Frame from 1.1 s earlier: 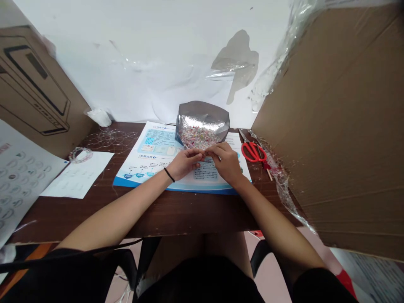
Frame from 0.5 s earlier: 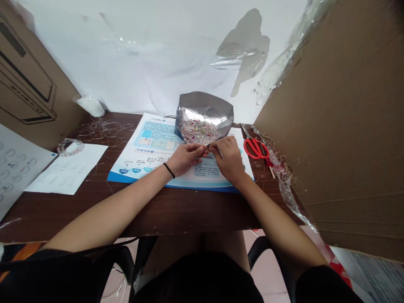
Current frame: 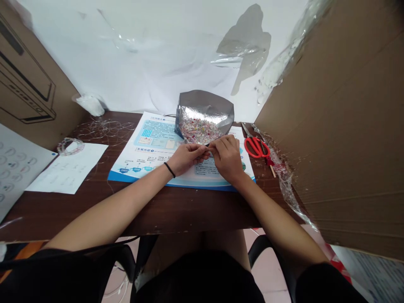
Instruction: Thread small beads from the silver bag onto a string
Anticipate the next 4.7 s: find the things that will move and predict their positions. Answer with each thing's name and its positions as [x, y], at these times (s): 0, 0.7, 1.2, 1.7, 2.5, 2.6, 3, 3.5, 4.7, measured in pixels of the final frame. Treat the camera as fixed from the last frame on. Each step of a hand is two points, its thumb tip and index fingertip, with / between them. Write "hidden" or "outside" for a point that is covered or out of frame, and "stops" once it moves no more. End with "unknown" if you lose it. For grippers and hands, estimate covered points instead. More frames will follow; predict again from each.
clear string with small beads: [208, 149] [208, 149] [208, 149] [204, 153] [189, 154] [189, 154] [191, 154] [214, 145] [202, 151]
left hand: [206, 147]/[207, 151] [206, 148]/[208, 152] [206, 147]/[208, 152] [206, 146]/[203, 155] [153, 120]/[156, 124] [144, 117]/[148, 122] [178, 124]/[178, 131] [215, 137]/[208, 144] [215, 133]/[216, 134]
right hand: [211, 146]/[210, 149] [210, 147]/[208, 150] [211, 146]/[209, 150] [207, 150]/[205, 150] [216, 153]/[215, 154] [217, 153]/[216, 155] [214, 147]/[216, 148] [218, 142]/[215, 143] [231, 134]/[226, 136]

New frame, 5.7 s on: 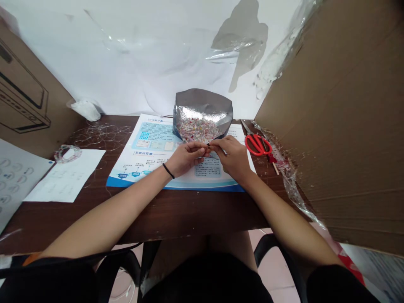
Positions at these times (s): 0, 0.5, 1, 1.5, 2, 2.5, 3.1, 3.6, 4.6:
clear string with small beads: [208, 151] [207, 152] [207, 153] [207, 153] [207, 154] [207, 153] [206, 153] [194, 155] [209, 150]
left hand: [205, 150]/[206, 149] [206, 149]/[206, 150] [207, 149]/[204, 153] [207, 149]/[204, 153] [207, 149]/[204, 153] [207, 149]/[205, 152] [207, 150]/[205, 153] [189, 129]/[187, 134] [209, 153]/[208, 155]

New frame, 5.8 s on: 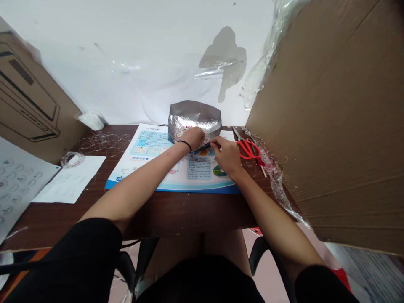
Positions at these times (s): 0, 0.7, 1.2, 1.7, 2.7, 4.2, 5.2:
left hand: [201, 139]/[203, 142] [190, 151]/[190, 151] [194, 153]/[194, 153] [194, 154]/[195, 154] [193, 153]/[195, 153] [197, 154]/[197, 154] [197, 153]/[197, 158]
right hand: [213, 144]/[210, 145] [202, 150]/[199, 150] [200, 156]/[199, 157] [200, 158]/[200, 160] [200, 157]/[200, 159] [201, 156]/[200, 157] [198, 156]/[198, 156]

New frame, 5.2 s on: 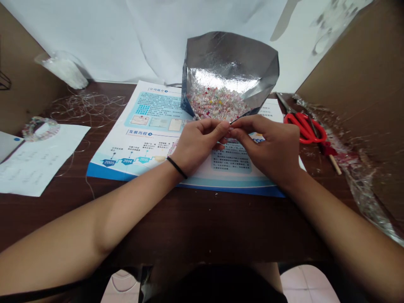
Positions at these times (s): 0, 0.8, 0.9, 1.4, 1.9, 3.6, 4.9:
clear string with small beads: [226, 136] [202, 138] [199, 139] [199, 138] [247, 136] [231, 133] [237, 129]
left hand: [235, 122]/[230, 133] [176, 93]/[178, 95] [174, 78]/[176, 91] [171, 81]/[172, 85] [236, 119]/[229, 132] unknown
right hand: [235, 129]/[232, 129] [238, 129]/[237, 127] [247, 121]/[245, 119] [248, 131]/[247, 132] unknown

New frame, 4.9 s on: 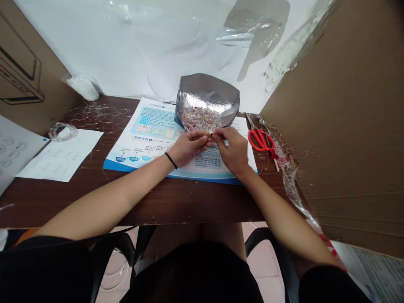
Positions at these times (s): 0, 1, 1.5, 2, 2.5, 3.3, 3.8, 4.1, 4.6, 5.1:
clear string with small beads: [211, 141] [210, 142] [203, 142] [183, 146] [185, 144] [190, 142] [191, 144] [192, 143] [203, 142] [206, 144]
left hand: [208, 138]/[209, 135] [210, 135]/[210, 140] [202, 129]/[200, 138] [161, 107]/[159, 111] [153, 103]/[154, 109] [202, 127]/[203, 129] [199, 131]/[199, 130] [203, 120]/[203, 121] [197, 140]/[196, 137] [202, 141]/[201, 146]
right hand: [216, 135]/[212, 137] [214, 136]/[211, 139] [212, 139]/[211, 140] [213, 145]/[212, 146] [212, 145]/[213, 147] [219, 134]/[217, 137] [220, 133]/[217, 135] [220, 133]/[216, 134] [210, 139]/[208, 139] [211, 138]/[207, 142]

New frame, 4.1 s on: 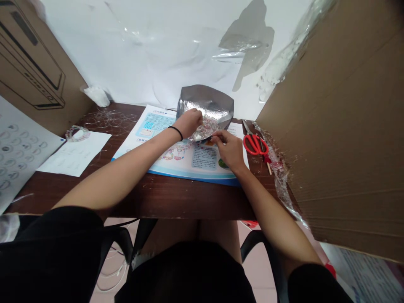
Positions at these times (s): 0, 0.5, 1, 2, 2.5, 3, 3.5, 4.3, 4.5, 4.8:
clear string with small beads: [189, 146] [200, 145] [202, 146] [200, 149] [198, 150] [197, 146] [188, 146] [199, 146] [199, 146] [200, 149]
left hand: [201, 125]/[200, 126] [194, 143]/[194, 140] [198, 144]/[198, 148] [200, 146]/[200, 152] [200, 144]/[198, 152] [194, 141]/[191, 150] [163, 114]/[162, 124] [199, 147]/[197, 152] [199, 148]/[198, 152] [200, 152]/[200, 152]
right hand: [215, 137]/[212, 138] [206, 142]/[204, 142] [206, 142]/[203, 145] [203, 145]/[200, 148] [200, 147]/[198, 148] [201, 147]/[202, 149] [216, 148]/[215, 150] [200, 148]/[202, 142] [199, 149]/[202, 143] [197, 153]/[200, 148]

